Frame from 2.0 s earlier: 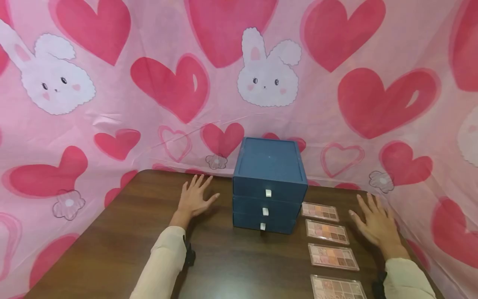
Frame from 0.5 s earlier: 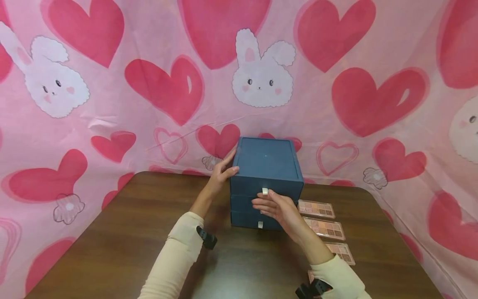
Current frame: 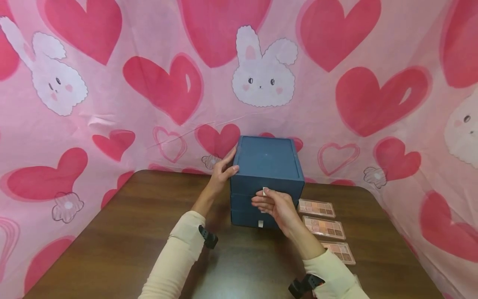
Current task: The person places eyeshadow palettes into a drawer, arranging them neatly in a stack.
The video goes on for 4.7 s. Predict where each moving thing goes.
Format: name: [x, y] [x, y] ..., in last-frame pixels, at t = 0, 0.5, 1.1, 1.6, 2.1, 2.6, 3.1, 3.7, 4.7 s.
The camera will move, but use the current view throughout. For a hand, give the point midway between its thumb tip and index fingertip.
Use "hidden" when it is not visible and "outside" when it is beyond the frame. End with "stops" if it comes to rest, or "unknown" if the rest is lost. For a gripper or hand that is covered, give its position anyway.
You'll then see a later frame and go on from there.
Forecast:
blue plastic drawer with white pull tab: [267, 187] [267, 192] [270, 203] [271, 211] [271, 216] stops
right hand: [259, 193] [260, 201] [262, 219] [262, 230] [264, 241] [267, 248] [286, 254] [336, 228] [328, 209]

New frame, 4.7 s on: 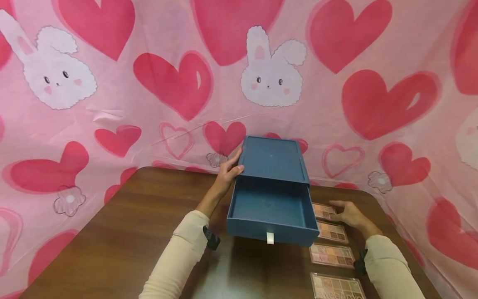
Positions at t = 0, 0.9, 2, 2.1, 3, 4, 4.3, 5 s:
clear-cased eyeshadow palette: [323, 211] [323, 212] [324, 206] [324, 206] [333, 198] [343, 197] [338, 196] [304, 195]
right hand: [331, 213] [330, 216] [334, 210] [333, 209] [347, 201] [357, 201] [353, 200] [317, 198]

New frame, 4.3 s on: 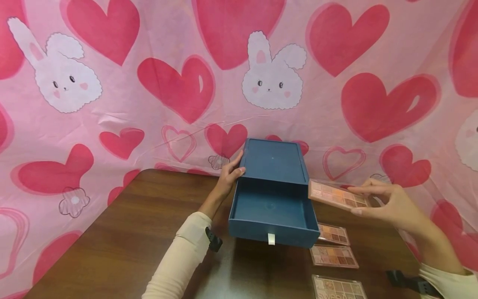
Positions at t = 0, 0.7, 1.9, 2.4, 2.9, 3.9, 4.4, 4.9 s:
clear-cased eyeshadow palette: [338, 197] [304, 196] [265, 207] [259, 212] stops
right hand: [353, 202] [317, 200] [275, 210] [270, 215] [272, 217] [299, 206] [326, 203] [338, 213]

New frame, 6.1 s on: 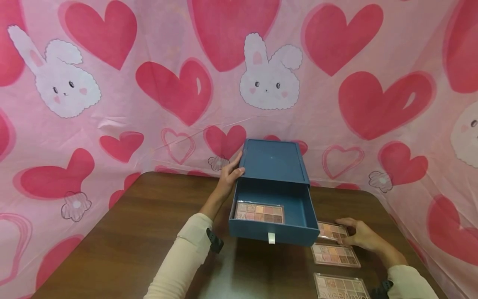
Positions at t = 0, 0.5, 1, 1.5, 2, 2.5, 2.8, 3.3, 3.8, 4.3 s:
clear-cased eyeshadow palette: [332, 232] [331, 232] [332, 232] [333, 231] [334, 228] [338, 222] [341, 216] [344, 208] [342, 203] [327, 198]
right hand: [340, 235] [340, 236] [341, 237] [343, 236] [346, 232] [352, 226] [355, 219] [360, 213] [360, 207] [343, 203]

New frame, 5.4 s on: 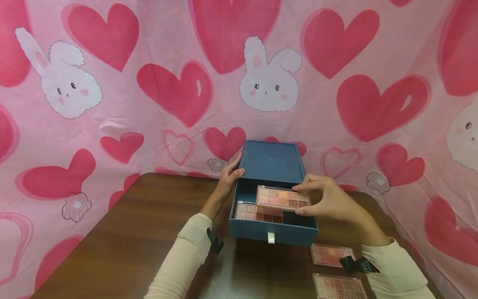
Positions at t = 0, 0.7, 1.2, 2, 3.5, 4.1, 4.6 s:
clear-cased eyeshadow palette: [283, 199] [264, 207] [259, 209] stops
right hand: [295, 203] [276, 210] [272, 214] [300, 195] [346, 250] [347, 259] [349, 262]

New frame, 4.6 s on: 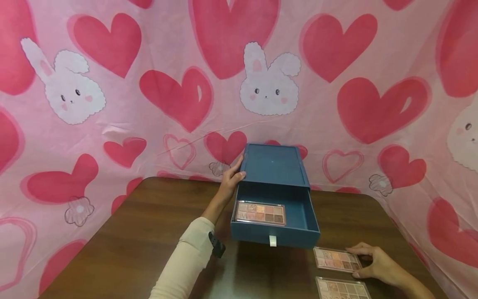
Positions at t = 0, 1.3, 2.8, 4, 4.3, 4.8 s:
clear-cased eyeshadow palette: [338, 260] [341, 253] [355, 213] [305, 203] [294, 202] [275, 204]
right hand: [352, 265] [356, 259] [372, 220] [322, 207] [310, 206] [290, 207]

